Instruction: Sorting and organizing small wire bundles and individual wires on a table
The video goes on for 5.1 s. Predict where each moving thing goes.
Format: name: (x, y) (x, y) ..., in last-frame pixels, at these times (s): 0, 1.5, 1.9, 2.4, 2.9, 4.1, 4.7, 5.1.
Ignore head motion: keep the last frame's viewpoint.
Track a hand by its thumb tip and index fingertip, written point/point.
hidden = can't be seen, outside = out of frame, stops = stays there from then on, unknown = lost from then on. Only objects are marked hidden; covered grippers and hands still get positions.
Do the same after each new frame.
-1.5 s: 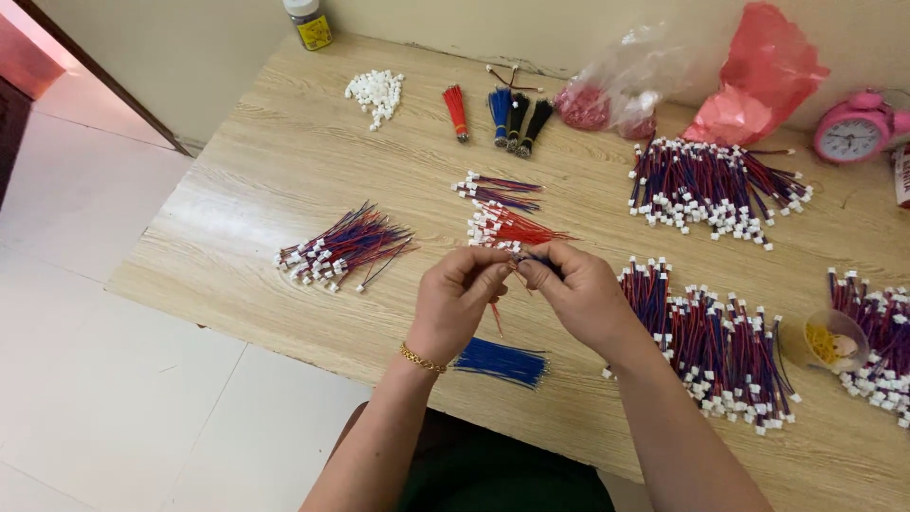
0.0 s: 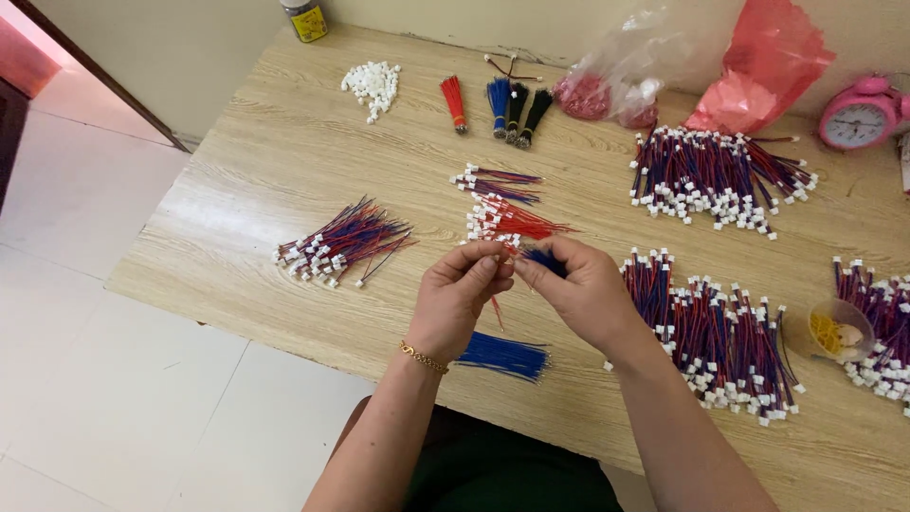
bunch of blue wires: (545, 262) (535, 265) (531, 264) (525, 262) (512, 254) (547, 256) (542, 265) (544, 264)
red wire with white connector: (506, 257) (501, 261) (495, 258) (493, 258) (479, 256) hidden hidden hidden
red wire with white connector: (496, 307) (496, 307) (496, 307) (496, 307) (496, 307) (487, 255) (508, 268) (510, 265)
left hand: (493, 258)/(500, 247) (494, 262)/(495, 248) (487, 262)/(492, 248) (487, 263)/(492, 251) (471, 259)/(474, 247) (471, 260)/(474, 251) (499, 268)/(501, 260) (498, 270)/(502, 254)
right hand: (523, 264)/(523, 259) (512, 264)/(517, 264) (511, 263)/(508, 259) (504, 264)/(500, 255) (494, 256)/(493, 255) (526, 260)/(527, 259) (516, 270)/(518, 264) (516, 264)/(523, 264)

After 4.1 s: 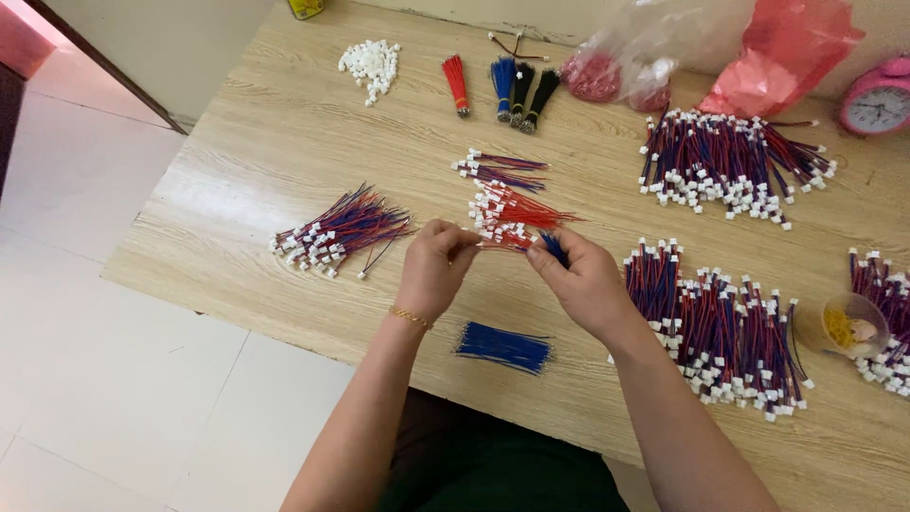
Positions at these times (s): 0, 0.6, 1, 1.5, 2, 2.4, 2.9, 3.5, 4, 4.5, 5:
bunch of blue wires: (553, 247) (548, 258) (550, 257) (546, 258) (550, 232) (568, 235) (551, 251) (550, 268) (555, 263) (547, 262) (534, 261)
red wire with white connector: (491, 246) (512, 264) (514, 260) (512, 259) (470, 242) hidden hidden hidden hidden hidden hidden
red wire with white connector: hidden hidden hidden hidden hidden (494, 247) (488, 239) (524, 266) (523, 263) (519, 264) (515, 261)
left hand: (474, 250)/(477, 241) (503, 261)/(505, 251) (502, 262)/(507, 246) (500, 260)/(504, 244) (448, 246)/(445, 228) (386, 237)/(380, 218) (466, 242)/(465, 235) (512, 265)/(516, 259) (504, 255)/(516, 251) stops
right hand: (531, 252)/(532, 250) (520, 263)/(523, 257) (521, 257)/(528, 257) (520, 263)/(527, 265) (539, 248)/(529, 248) (563, 235)/(558, 238) (536, 250)/(535, 252) (532, 270)/(530, 264) (529, 269)/(535, 263) (527, 269)/(530, 266) (516, 263)/(524, 263)

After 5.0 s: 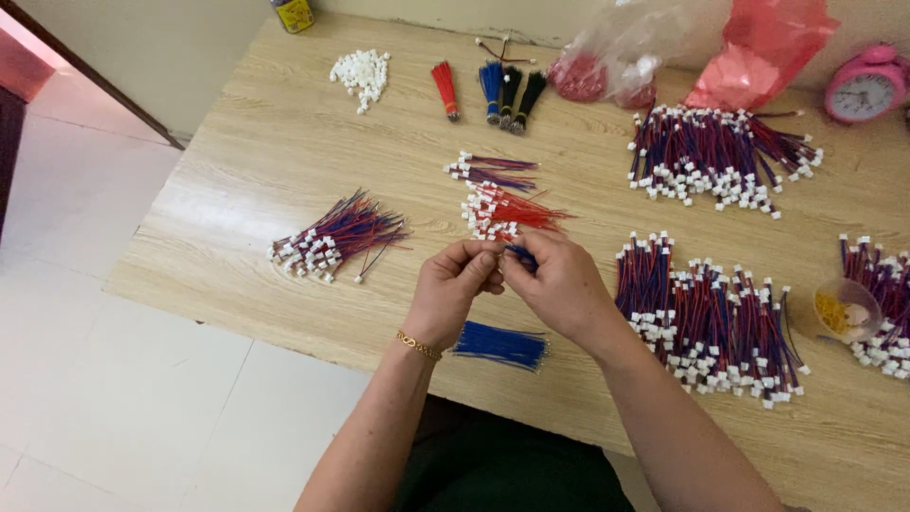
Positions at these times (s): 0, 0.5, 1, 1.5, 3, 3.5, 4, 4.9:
bunch of blue wires: (522, 255) (580, 214) (519, 258) (543, 243) (552, 261) (559, 270) (566, 277) (583, 239)
red wire with white connector: (500, 253) (372, 222) hidden hidden hidden hidden hidden hidden
red wire with white connector: hidden hidden hidden (495, 228) (513, 259) (519, 269) (525, 274) (350, 248)
left hand: (491, 255)/(500, 249) (344, 230)/(349, 225) (480, 217)/(512, 202) (492, 226)/(485, 218) (507, 266)/(507, 256) (506, 270)/(509, 257) (514, 278)/(518, 265) (335, 254)/(327, 239)
right hand: (504, 257)/(512, 257) (566, 216)/(564, 232) (519, 266)/(513, 272) (536, 246)/(528, 247) (526, 263)/(524, 264) (534, 280)/(537, 280) (543, 284)/(546, 283) (577, 241)/(573, 251)

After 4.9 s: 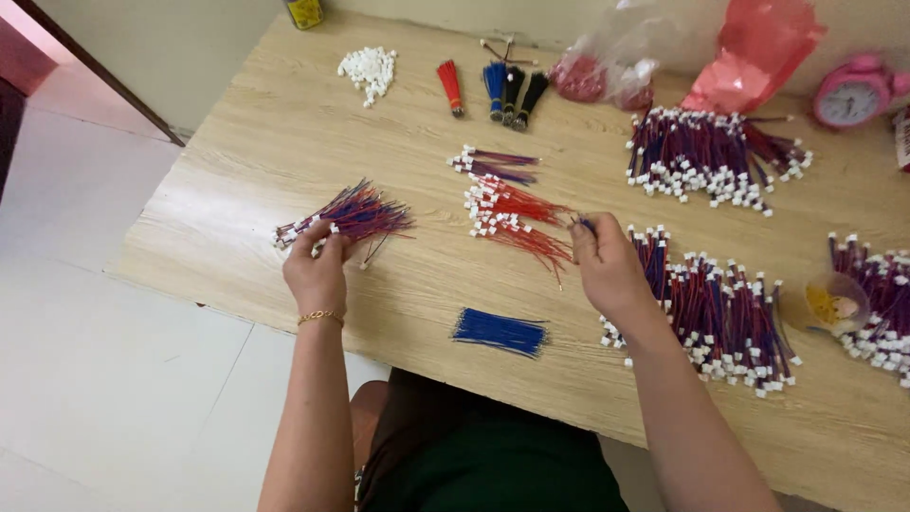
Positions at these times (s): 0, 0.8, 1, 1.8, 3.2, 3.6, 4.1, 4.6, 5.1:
bunch of blue wires: (584, 225) (568, 243) (567, 240) (548, 246) (586, 249) (569, 255) (563, 257) (549, 257) (548, 261)
red wire with white connector: hidden (491, 227) (501, 226) (507, 247) hidden hidden hidden hidden hidden
red wire with white connector: hidden hidden hidden hidden hidden (503, 236) (496, 241) (510, 256) (515, 259)
left hand: (340, 237)/(333, 223) (464, 228)/(470, 224) (476, 222)/(486, 212) (492, 243)/(502, 236) (492, 242)/(489, 236) (483, 236)/(483, 226) (472, 246)/(474, 235) (500, 262)/(506, 243) (505, 264)/(512, 250)
right hand: (579, 227)/(575, 237) (544, 246)/(544, 241) (543, 245)/(546, 237) (522, 251)/(525, 252) (575, 253)/(573, 258) (554, 256)/(551, 256) (543, 256)/(540, 256) (527, 259)/(532, 254) (526, 261)/(528, 261)

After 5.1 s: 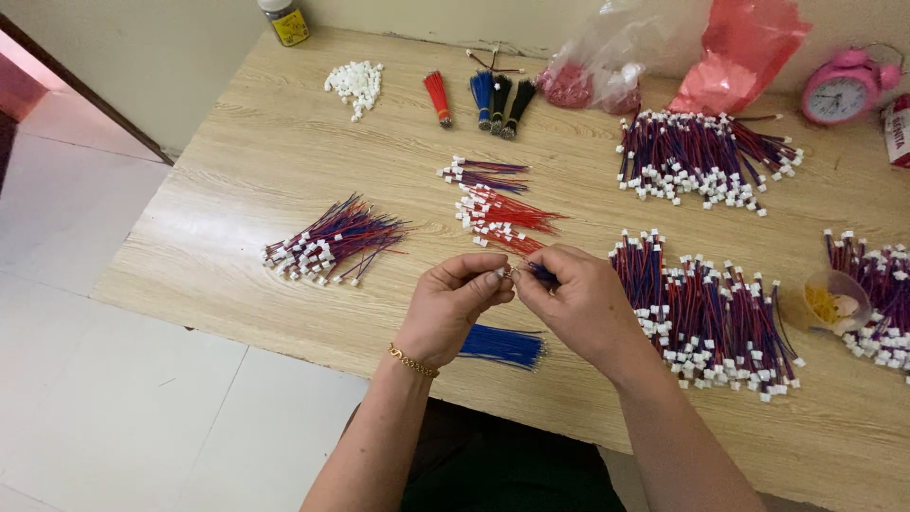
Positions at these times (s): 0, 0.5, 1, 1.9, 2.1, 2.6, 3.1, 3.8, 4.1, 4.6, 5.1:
bunch of blue wires: (542, 273) (532, 270) (538, 253) (576, 255) (565, 254) (528, 258) (529, 261) (524, 266) (537, 254) (559, 250) (553, 256)
red wire with white connector: (508, 272) (498, 266) (485, 259) hidden hidden hidden hidden hidden hidden hidden hidden
red wire with white connector: hidden hidden hidden (504, 248) (503, 248) (496, 262) (500, 265) (506, 267) (483, 258) hidden hidden
left hand: (498, 277)/(504, 262) (492, 274)/(490, 247) (463, 261)/(459, 243) (486, 247)/(484, 242) (481, 245)/(483, 240) (481, 255)/(492, 247) (485, 258)/(496, 252) (495, 263)/(503, 259) (454, 254)/(462, 249) (391, 253)/(399, 245) (481, 240)/(478, 233)
right hand: (519, 274)/(521, 273) (514, 270)/(513, 275) (523, 254)/(515, 256) (553, 251)/(552, 251) (541, 254)/(541, 251) (509, 259)/(511, 256) (511, 267)/(513, 269) (511, 266)/(514, 276) (520, 261)/(521, 267) (544, 249)/(544, 250) (539, 257)/(534, 254)

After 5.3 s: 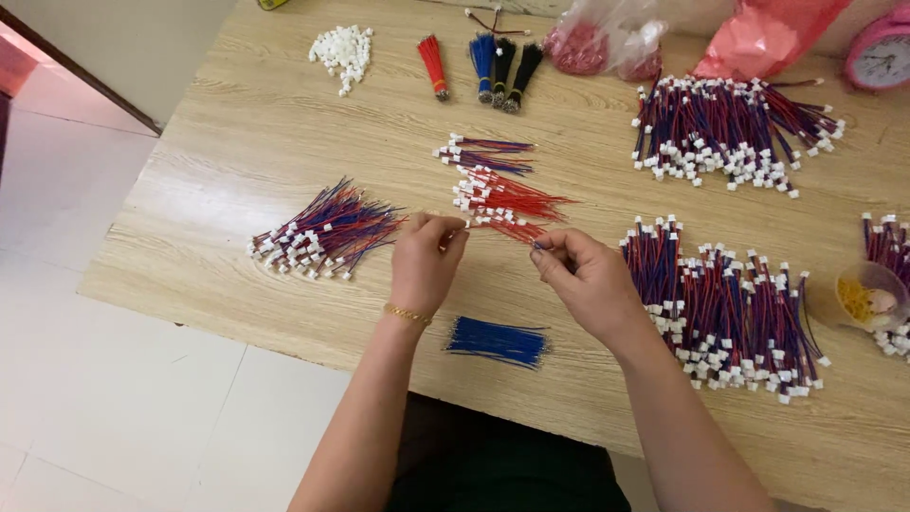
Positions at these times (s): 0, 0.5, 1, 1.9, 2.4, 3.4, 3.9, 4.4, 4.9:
bunch of blue wires: (555, 255) (534, 264) (532, 270) (533, 271) (525, 275) (511, 278) (556, 257) (555, 254) (526, 265)
red wire with white connector: (481, 228) (491, 260) (504, 271) (497, 267) (500, 270) (480, 281) (339, 235) hidden hidden
left hand: (463, 236)/(462, 226) (481, 261)/(482, 250) (496, 269)/(499, 265) (487, 272)/(489, 253) (493, 276)/(493, 259) (472, 283)/(473, 270) (337, 243)/(313, 215) (480, 245)/(483, 237) (491, 260)/(483, 233)
right hand: (538, 258)/(534, 245) (514, 270)/(511, 263) (517, 280)/(511, 272) (514, 279)/(512, 274) (506, 280)/(510, 277) (498, 283)/(496, 294) (546, 249)/(534, 256) (546, 258)/(537, 253) (520, 265)/(511, 268)

